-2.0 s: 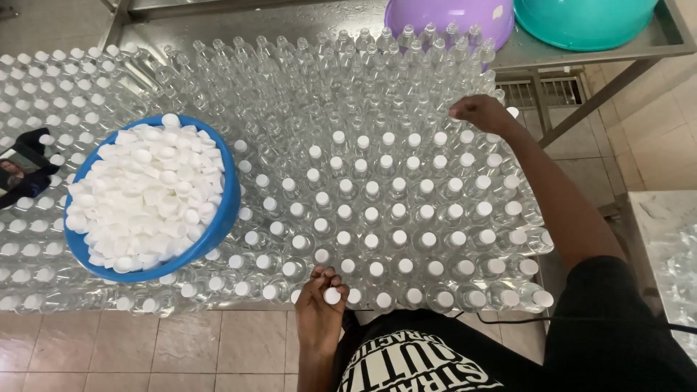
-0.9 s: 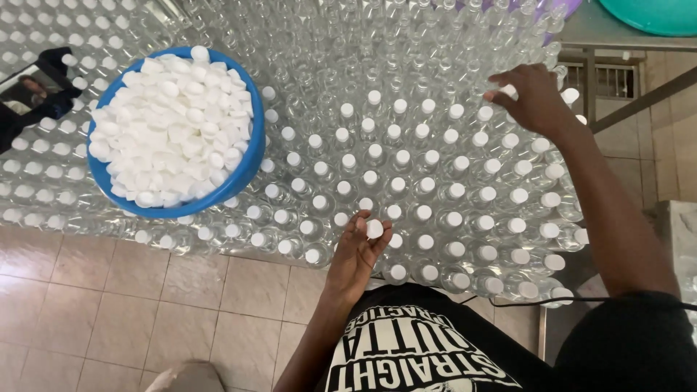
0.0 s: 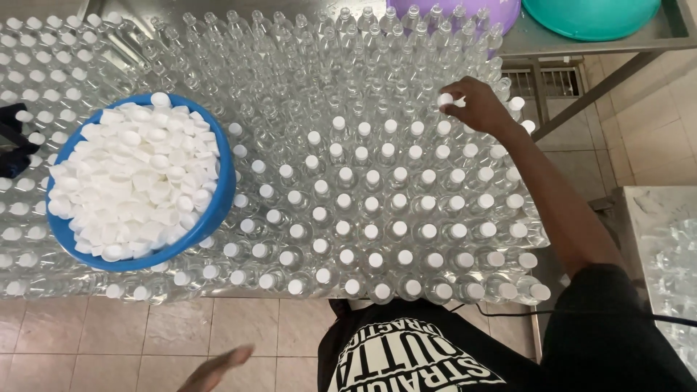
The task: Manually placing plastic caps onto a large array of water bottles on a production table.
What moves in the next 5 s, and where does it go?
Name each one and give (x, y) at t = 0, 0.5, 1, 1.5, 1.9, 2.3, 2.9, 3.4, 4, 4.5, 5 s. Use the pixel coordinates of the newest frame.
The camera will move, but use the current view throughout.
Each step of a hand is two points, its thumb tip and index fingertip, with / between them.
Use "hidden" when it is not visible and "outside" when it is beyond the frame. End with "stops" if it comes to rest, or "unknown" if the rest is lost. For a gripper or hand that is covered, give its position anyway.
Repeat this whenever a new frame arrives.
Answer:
white bottle cap: (444, 101) (442, 109) (447, 111) (446, 108) (411, 107) (439, 110) stops
handful of white caps: hidden hidden hidden hidden hidden hidden (137, 162) (62, 184) (259, 289) (271, 264) (280, 258)
white bottle cap: hidden hidden hidden hidden hidden hidden hidden hidden (265, 264) (391, 159) (417, 111)
left hand: outside/(247, 337) (232, 370)/(214, 364) (176, 318)/(172, 311) (165, 190)/(89, 160) (170, 174)/(115, 137) (187, 178)/(149, 142) (153, 164)/(132, 145) (51, 167)/(65, 151) (265, 274)/(287, 258) (260, 249)/(280, 242) (267, 246)/(286, 241)
right hand: (440, 112)/(439, 93) (429, 102)/(430, 101) (439, 106)/(435, 105) (436, 109)/(435, 107) (395, 116)/(400, 105) (382, 172)/(383, 159) (408, 233)/(406, 218) (340, 231)/(333, 213) (263, 270)/(257, 256) (384, 168)/(389, 149) (409, 114)/(416, 107)

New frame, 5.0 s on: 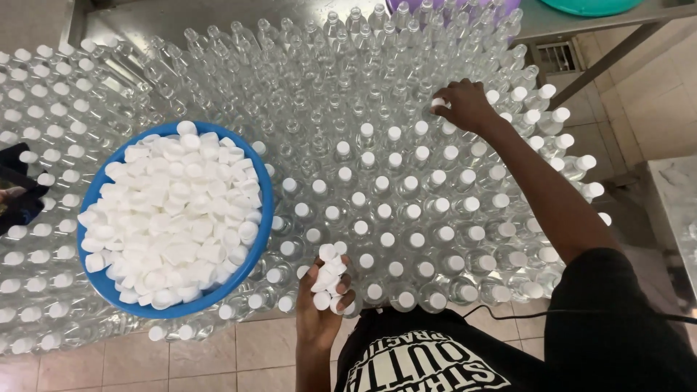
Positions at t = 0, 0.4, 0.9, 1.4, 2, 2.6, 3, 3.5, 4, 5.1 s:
handful of white caps: (328, 278) (337, 267) (352, 252) (374, 257) (354, 278) (353, 272) (367, 260) (370, 252) (381, 250) (359, 270)
white bottle cap: hidden hidden hidden hidden (437, 176) (533, 68) (531, 69) (535, 71) (530, 67) (530, 67)
left hand: (313, 268)/(331, 259) (324, 257)/(337, 250) (340, 243)/(353, 238) (363, 244)/(378, 231) (349, 262)/(361, 247) (341, 257)/(352, 246) (356, 245)/(364, 235) (361, 237)/(369, 227) (372, 232)/(392, 213) (349, 248)/(371, 233)
right hand: (430, 110)/(435, 101) (429, 104)/(430, 105) (430, 105)/(431, 106) (402, 172)/(392, 167) (430, 186)/(428, 153) (519, 73)/(534, 70) (528, 64)/(535, 78) (533, 69)/(531, 69) (484, 109)/(478, 101) (502, 71)/(507, 59)

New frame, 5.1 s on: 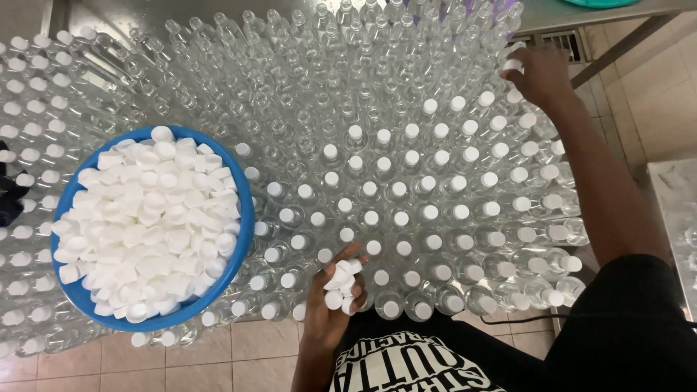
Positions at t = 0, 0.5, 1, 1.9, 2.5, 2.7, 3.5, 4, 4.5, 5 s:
handful of white caps: (342, 285) (336, 276) (346, 266) (375, 270) (378, 279) (372, 276) (346, 281) (349, 277) (357, 288) (365, 280)
white bottle cap: (512, 66) (502, 69) (509, 68) (499, 76) stops
white bottle cap: hidden hidden hidden hidden (392, 258) (413, 206) (472, 76) (472, 78) (473, 72) (472, 78)
left hand: (331, 264)/(356, 246) (324, 257)/(347, 236) (336, 246)/(358, 230) (370, 245)/(397, 229) (379, 258)/(399, 247) (370, 254)/(387, 253) (340, 260)/(351, 267) (342, 256)/(352, 261) (348, 265)/(366, 257) (360, 260)/(384, 242)
right hand: (499, 72)/(506, 58) (493, 62)/(496, 64) (503, 63)/(498, 67) (403, 246)/(389, 222) (398, 272)/(387, 244) (420, 217)/(413, 188) (467, 69)/(470, 70) (474, 72)/(468, 70) (473, 66)/(468, 66) (383, 259)/(367, 237)

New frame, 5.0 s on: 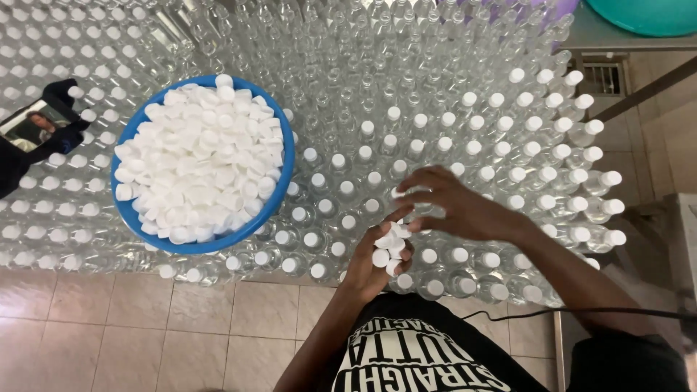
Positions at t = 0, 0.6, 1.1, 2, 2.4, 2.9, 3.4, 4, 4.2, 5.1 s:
handful of white caps: (390, 246) (385, 254) (352, 258) (352, 250) (354, 241) (357, 247) (325, 262) (333, 255) (337, 252) (347, 264)
white bottle cap: hidden (459, 146) (446, 94) (448, 99) (441, 94) stops
white bottle cap: hidden hidden hidden hidden hidden (359, 219) (425, 93) (419, 99) (420, 99) (410, 97)
left hand: (388, 224)/(412, 215) (384, 229)/(409, 219) (344, 236)/(367, 224) (346, 225)/(366, 218) (346, 218)/(370, 211) (346, 222)/(370, 213) (312, 239)/(329, 223) (322, 231)/(339, 220) (325, 229)/(343, 218) (348, 243)/(365, 228)
right hand: (411, 225)/(399, 204) (456, 157)/(455, 137) (437, 105)/(445, 90) (448, 95)/(445, 95) (398, 167)/(392, 155) (367, 227)/(365, 210) (416, 106)/(421, 88) (417, 92)/(420, 97) (417, 95)/(420, 99) (351, 243)/(337, 233)

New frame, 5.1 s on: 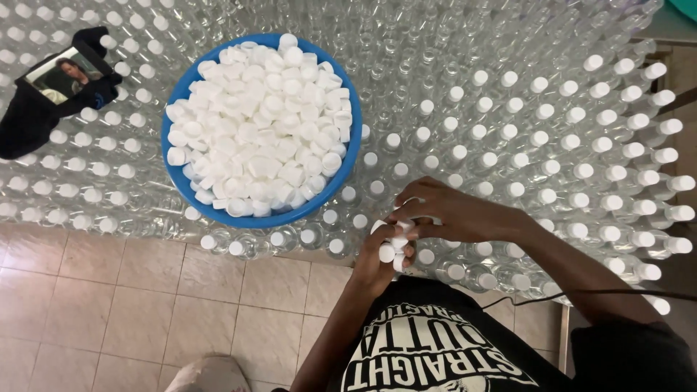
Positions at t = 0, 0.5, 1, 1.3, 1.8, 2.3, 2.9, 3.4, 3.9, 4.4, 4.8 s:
handful of white caps: (393, 250) (376, 250) (363, 250) (369, 247) (375, 241) (400, 274) (408, 268) (367, 265) (373, 259) (392, 251) (394, 246)
white bottle cap: (404, 225) (416, 120) (384, 110) (391, 114) stops
white bottle cap: hidden hidden hidden hidden hidden (396, 240) (418, 206) (459, 63) stops
left hand: (398, 229)/(412, 215) (380, 228)/(391, 216) (367, 226)/(371, 217) (372, 223)/(376, 215) (380, 219)/(387, 210) (425, 249)/(425, 245) (434, 248)/(436, 245) (373, 238)/(374, 240) (379, 231)/(380, 233) (397, 221)/(411, 205) (396, 214)/(411, 202)
right hand: (411, 232)/(393, 219) (408, 133)/(406, 115) (384, 112)/(386, 107) (385, 111)/(386, 110) (385, 112)/(386, 109) (402, 247)/(385, 236) (426, 211)/(407, 195) (447, 71)/(454, 59) (452, 60)/(456, 68) (455, 58)/(459, 66) (419, 198)/(410, 183)

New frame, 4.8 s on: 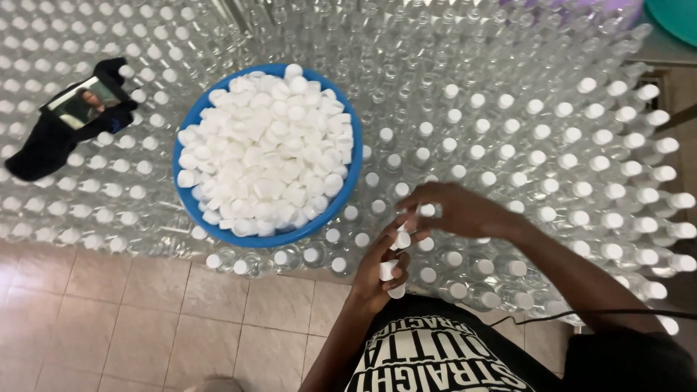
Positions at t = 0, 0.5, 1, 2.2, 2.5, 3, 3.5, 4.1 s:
handful of white caps: (391, 267) (386, 271) (354, 289) (386, 281) (394, 291) (365, 280) (361, 277) (368, 263)
white bottle cap: (404, 232) (422, 164) (429, 101) stops
white bottle cap: hidden hidden hidden (391, 252) (402, 248) (410, 111) (408, 113) (403, 112)
left hand: (393, 235)/(408, 223) (384, 235)/(404, 226) (349, 255)/(360, 255) (382, 240)/(400, 222) (389, 238)/(410, 223) (357, 238)/(376, 238) (354, 236)/(368, 238) (364, 223)/(376, 227)
right hand: (414, 220)/(405, 204) (422, 173)/(422, 156) (423, 102)/(431, 99) (400, 217)/(391, 208) (405, 250)/(395, 242) (404, 119)/(406, 105) (401, 107)/(402, 109) (398, 108)/(400, 103)

